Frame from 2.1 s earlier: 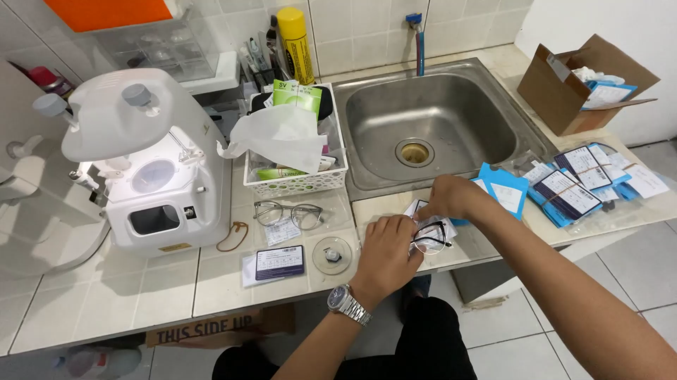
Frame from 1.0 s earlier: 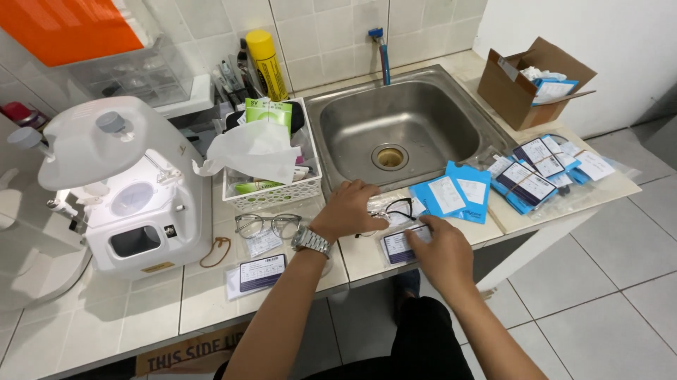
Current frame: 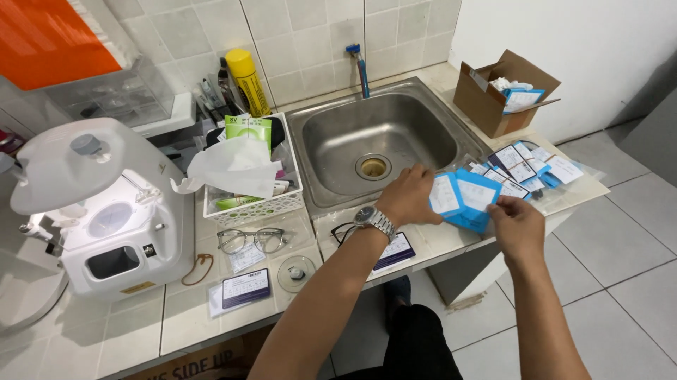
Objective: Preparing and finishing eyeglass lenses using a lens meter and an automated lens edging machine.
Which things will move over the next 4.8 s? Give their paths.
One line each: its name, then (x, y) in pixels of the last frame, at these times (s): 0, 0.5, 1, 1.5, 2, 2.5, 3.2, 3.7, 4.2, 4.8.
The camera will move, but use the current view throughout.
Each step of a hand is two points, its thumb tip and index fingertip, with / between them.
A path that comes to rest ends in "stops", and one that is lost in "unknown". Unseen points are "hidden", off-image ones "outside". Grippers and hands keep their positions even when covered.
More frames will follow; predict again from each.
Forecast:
blue lens envelope: (445, 195) (403, 230) (314, 369) outside outside outside outside outside outside outside
white tissue lens sleeve: hidden hidden hidden hidden hidden (72, 332) (41, 349) outside outside outside
left hand: (445, 221)/(430, 177) (424, 263)/(392, 216) outside/(272, 353) outside outside outside outside/(5, 344) outside outside outside
right hand: (490, 207)/(493, 201) (466, 244)/(455, 241) (322, 358)/(309, 334) outside outside (85, 322)/(84, 324) (59, 339)/(51, 337) (7, 352)/(7, 358) outside outside

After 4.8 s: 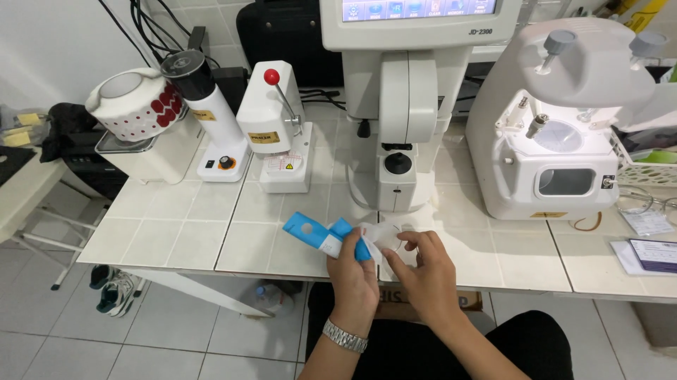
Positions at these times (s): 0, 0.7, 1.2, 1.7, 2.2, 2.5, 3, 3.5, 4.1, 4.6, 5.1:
blue lens envelope: (327, 237) (317, 230) (302, 224) (296, 229) (366, 246) (415, 277) (573, 316) outside outside outside outside
white tissue lens sleeve: (374, 236) (364, 223) (352, 222) (355, 225) (421, 243) (430, 273) hidden hidden hidden hidden hidden
round clear lens: (394, 240) (388, 239) (408, 236) (400, 246) stops
left hand: (358, 229)/(350, 235) (346, 222)/(344, 219) (332, 211)/(322, 221) (330, 213)/(320, 221) (402, 253)/(392, 230) (429, 301)/(416, 245) (510, 342)/(525, 272) outside/(662, 287) outside outside outside
right hand: (386, 254)/(398, 241) (395, 249)/(404, 241) (413, 237)/(421, 230) (409, 240)/(415, 227) (433, 245)/(420, 233) (454, 291)/(410, 273) (557, 331)/(535, 314) outside outside outside outside

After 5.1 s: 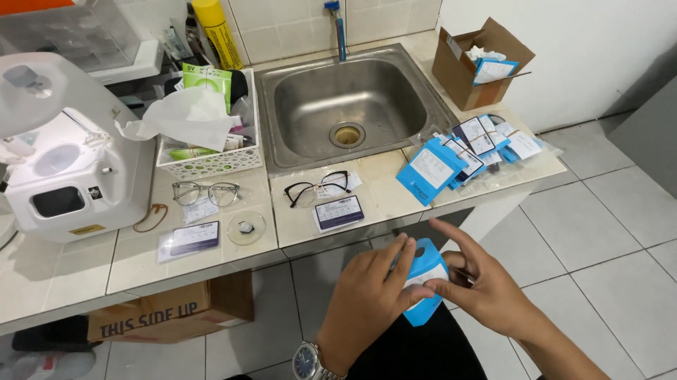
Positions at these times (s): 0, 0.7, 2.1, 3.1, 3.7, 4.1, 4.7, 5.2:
blue lens envelope: (423, 281) outside (460, 36) hidden hidden hidden hidden hidden
blue lens envelope: (431, 171) (431, 171) (382, 175) (196, 352) outside outside outside outside
left hand: (435, 295)/(413, 244) (432, 218)/(431, 203) (400, 210)/(358, 150) outside/(153, 312) outside outside outside outside
right hand: (427, 284)/(429, 218) outside (467, 158)/(459, 158) (221, 324)/(227, 340) (7, 330)/(10, 328) outside outside outside

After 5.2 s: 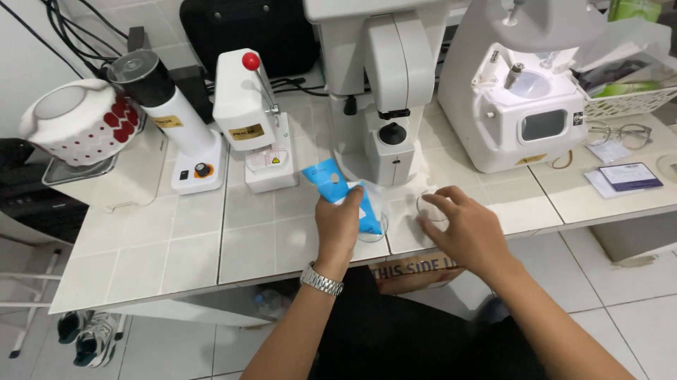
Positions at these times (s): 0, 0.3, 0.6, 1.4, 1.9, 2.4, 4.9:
blue lens envelope: (343, 195) (343, 199) (311, 198) (430, 238) (583, 241) outside hidden
white tissue lens sleeve: (370, 198) (379, 200) (350, 192) (458, 214) hidden hidden hidden
round clear lens: (372, 228) (380, 231) (384, 224) stops
left hand: (361, 191)/(353, 189) (367, 187)/(352, 186) (329, 179)/(318, 180) (452, 265)/(425, 207) (562, 268)/(579, 188) outside outside
right hand: (423, 222)/(425, 199) (376, 239)/(390, 207) (390, 233)/(393, 208) (475, 214)/(471, 198) (556, 246)/(550, 222) outside outside

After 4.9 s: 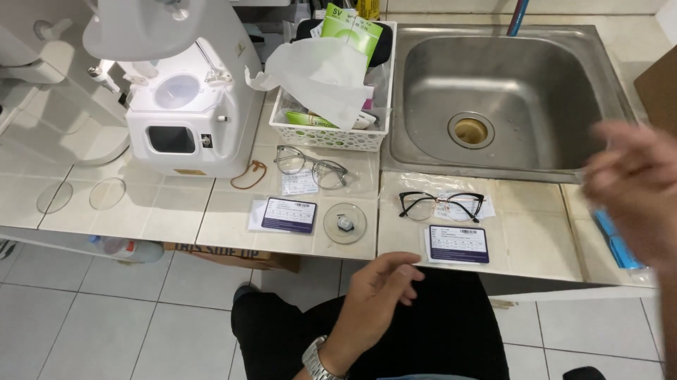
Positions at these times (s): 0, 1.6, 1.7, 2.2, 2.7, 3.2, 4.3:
left hand: (405, 269)/(417, 259) outside outside outside/(245, 358) outside outside/(638, 375) outside

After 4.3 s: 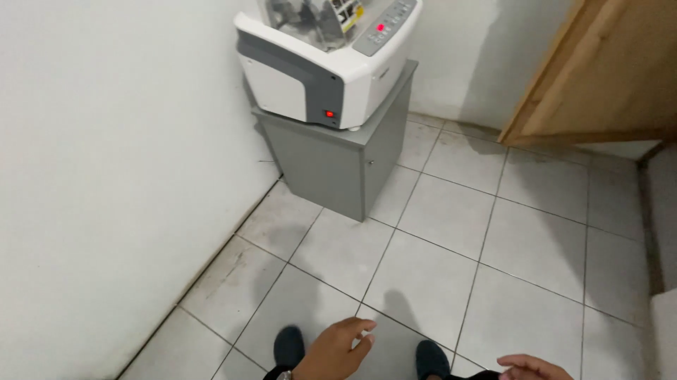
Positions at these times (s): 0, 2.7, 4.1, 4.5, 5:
large clear edger lid: (315, 21) outside outside stops
left hand: (372, 335)/(375, 324) outside outside (358, 10)/(337, 5) (359, 6)/(340, 5)

